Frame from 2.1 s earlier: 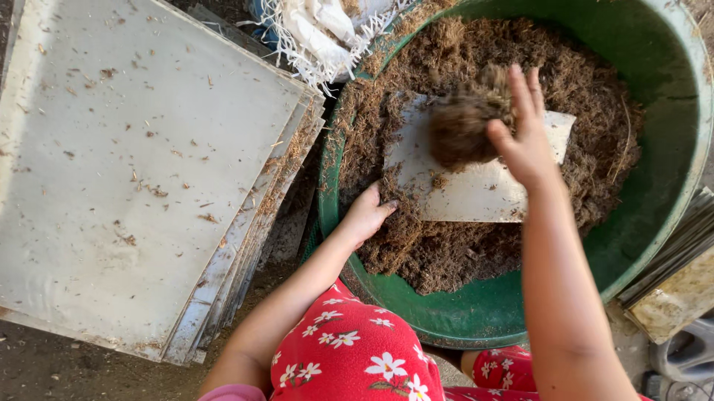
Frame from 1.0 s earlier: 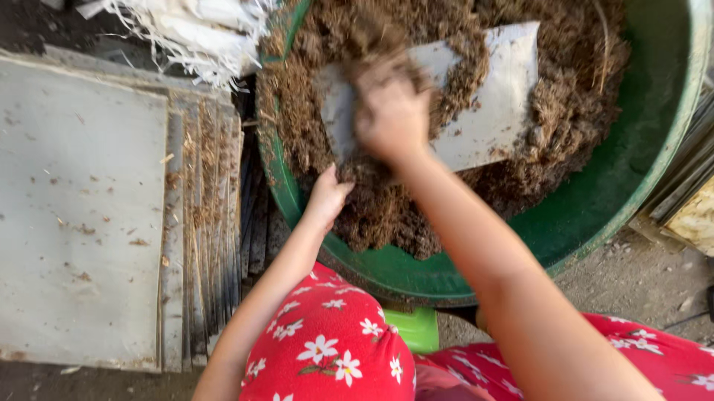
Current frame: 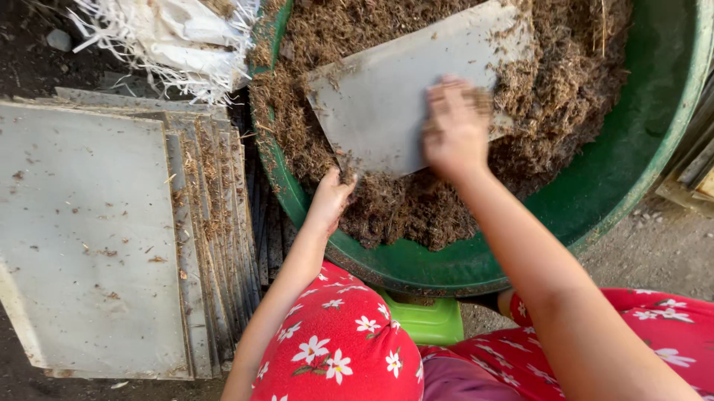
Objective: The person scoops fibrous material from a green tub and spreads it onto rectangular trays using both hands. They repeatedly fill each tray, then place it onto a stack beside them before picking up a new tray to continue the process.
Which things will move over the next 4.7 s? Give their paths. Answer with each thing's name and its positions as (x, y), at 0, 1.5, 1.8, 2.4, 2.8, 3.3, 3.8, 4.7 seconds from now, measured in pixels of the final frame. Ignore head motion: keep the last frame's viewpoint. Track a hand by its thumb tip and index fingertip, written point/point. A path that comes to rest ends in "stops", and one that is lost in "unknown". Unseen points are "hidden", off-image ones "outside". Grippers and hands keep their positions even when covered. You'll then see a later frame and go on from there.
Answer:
plain gray metal tray: (415, 91) (438, 94) (436, 94) (431, 99) (426, 91) (425, 98) (426, 80) (439, 46)
handful of brown fiber: (469, 106) (566, 43) (429, 47) (548, 52) (385, 98) (555, 69) (526, 128) hidden
left hand: (353, 174)/(356, 170) (359, 167)/(349, 151) (363, 167)/(351, 149) (356, 164)/(347, 154) (351, 163)/(340, 153) (348, 162)/(339, 153) (353, 126)/(326, 104) outside
right hand: (439, 121)/(438, 86) (550, 59)/(554, 40) (393, 65)/(394, 41) (525, 44)/(545, 18) (369, 121)/(375, 97) (536, 64)/(559, 42) (511, 142)/(523, 99) (704, 70)/outside

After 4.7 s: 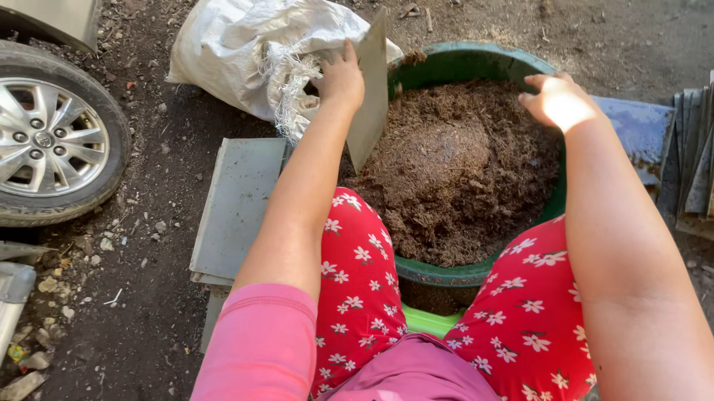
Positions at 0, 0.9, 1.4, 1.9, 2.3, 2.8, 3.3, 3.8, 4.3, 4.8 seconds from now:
plain gray metal tray: (369, 95) (76, 301) (196, 373) (244, 330) (236, 332) stops
metal tray with brown stains: (636, 136) (636, 136) (636, 136) (636, 136) (636, 136) (636, 136) (636, 136) (647, 152) outside (567, 56)
left hand: (355, 54)/(347, 12) (17, 319)/(19, 312) (221, 395)/outside (282, 346)/(266, 361) (220, 262)/(198, 255) (347, 228)/(352, 208) (335, 235)/(340, 216) (336, 235)/(339, 216) (354, 223)/(351, 194) (374, 211)/(361, 183)

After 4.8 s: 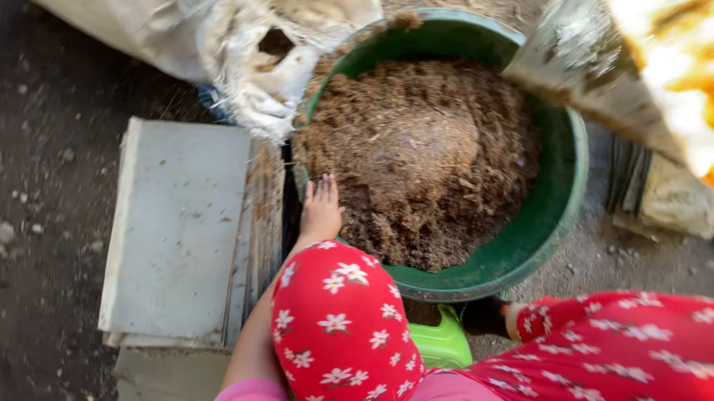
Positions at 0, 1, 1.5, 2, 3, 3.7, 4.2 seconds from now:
metal tray with brown stains: (608, 72) (410, 140) (410, 140) (410, 139) (410, 142) stops
handful of brown fiber: hidden (459, 241) (441, 246) (408, 175) (377, 169) (498, 193) (451, 247)
left hand: (344, 207)/(329, 175) (334, 211)/(326, 181) (344, 189)/(327, 172) (357, 180)/(340, 169) (356, 198)/(335, 181) (360, 201)/(340, 184) (369, 200)/(347, 181)
right hand: outside/(706, 57) (456, 231)/(466, 208) (441, 267)/(433, 241) (397, 187)/(410, 159) (367, 181)/(362, 161) (492, 192)/(500, 174) (440, 259)/(449, 230)

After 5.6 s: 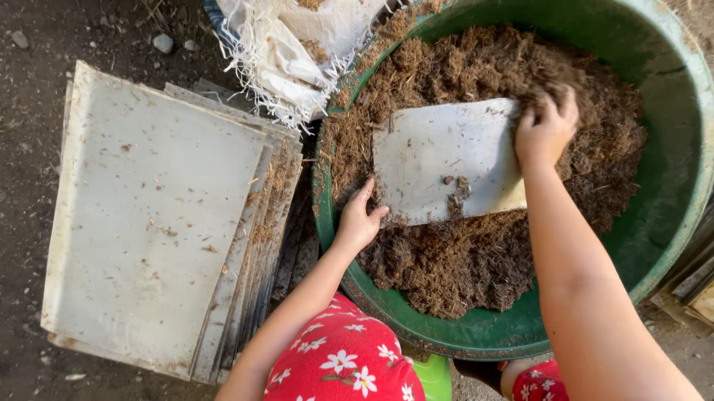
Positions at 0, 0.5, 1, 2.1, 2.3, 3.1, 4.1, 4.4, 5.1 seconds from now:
metal tray with brown stains: (452, 162) (474, 158) (454, 165) (476, 159) (481, 158) (477, 156) (463, 160) (466, 160) (541, 113)
handful of brown fiber: (544, 106) (398, 156) (567, 112) (430, 132) (402, 179) (482, 196) (578, 192) hidden hidden
left hand: (387, 208)/(371, 176) (383, 208)/(367, 176) (378, 214)/(363, 182) (390, 217)/(381, 198) (387, 217)/(381, 201) (382, 210)/(374, 194) (378, 208)/(356, 182) (376, 174)/(361, 134) (458, 62)/(481, 40)
right hand: (533, 108)/(538, 94) (394, 175)/(391, 160) (551, 124)/(560, 110) (430, 151)/(433, 139) (406, 197)/(399, 190) (482, 202)/(485, 190) (561, 191)/(565, 185) (457, 243)/(490, 230) (397, 276)/(416, 231)

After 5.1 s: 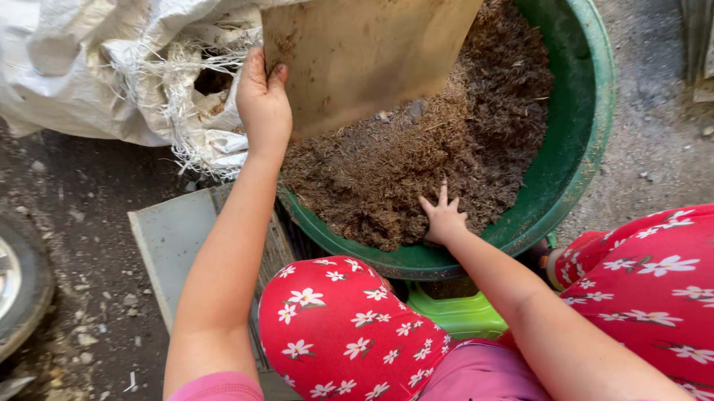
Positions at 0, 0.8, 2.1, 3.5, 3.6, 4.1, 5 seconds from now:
metal tray with brown stains: (363, 56) (384, 123) (403, 128) (409, 116) (409, 121) (415, 116) (413, 109)
handful of brown fiber: hidden (450, 190) (458, 50) (331, 137) (357, 97) (531, 106) (395, 172)
left hand: (283, 75)/(280, 55) (330, 193)/(319, 183) (367, 197)/(360, 193) (371, 200)/(361, 189) (374, 203)/(360, 192) (376, 204)/(362, 191) (386, 187)/(385, 177)
right hand: (428, 241)/(420, 196) (449, 218)/(433, 193) (444, 72)/(438, 47) (341, 162)/(325, 150) (360, 124)/(340, 108) (508, 102)/(519, 86) (407, 198)/(389, 148)

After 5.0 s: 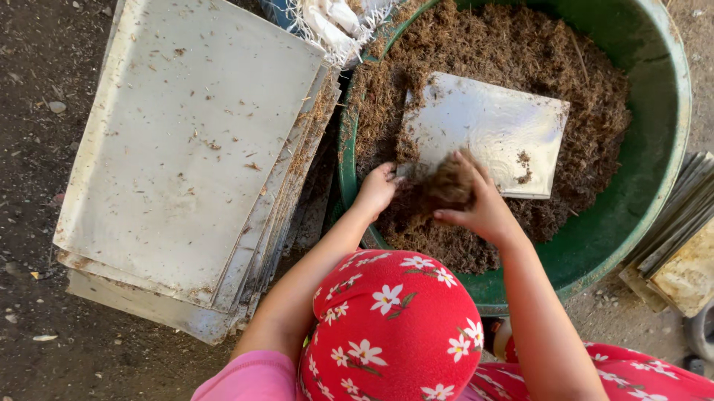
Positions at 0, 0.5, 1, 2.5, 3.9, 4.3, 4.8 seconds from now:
metal tray with brown stains: (485, 136) (489, 142) (494, 143) (469, 139) (469, 129) (467, 134) (446, 145)
handful of brown fiber: (448, 184) (423, 99) (407, 126) (398, 156) (434, 202) (490, 125) (559, 111)
left hand: (401, 177)/(404, 166) (395, 183)/(399, 171) (394, 185)/(398, 177) (380, 184)/(384, 177) (379, 158)/(379, 154) (373, 165)/(373, 157) (361, 183)/(354, 171)
right hand: (440, 214)/(462, 159) (410, 124)/(404, 104) (394, 137)/(390, 108) (391, 160)/(402, 130) (430, 211)/(442, 184) (433, 144)/(456, 116) (533, 112)/(539, 95)

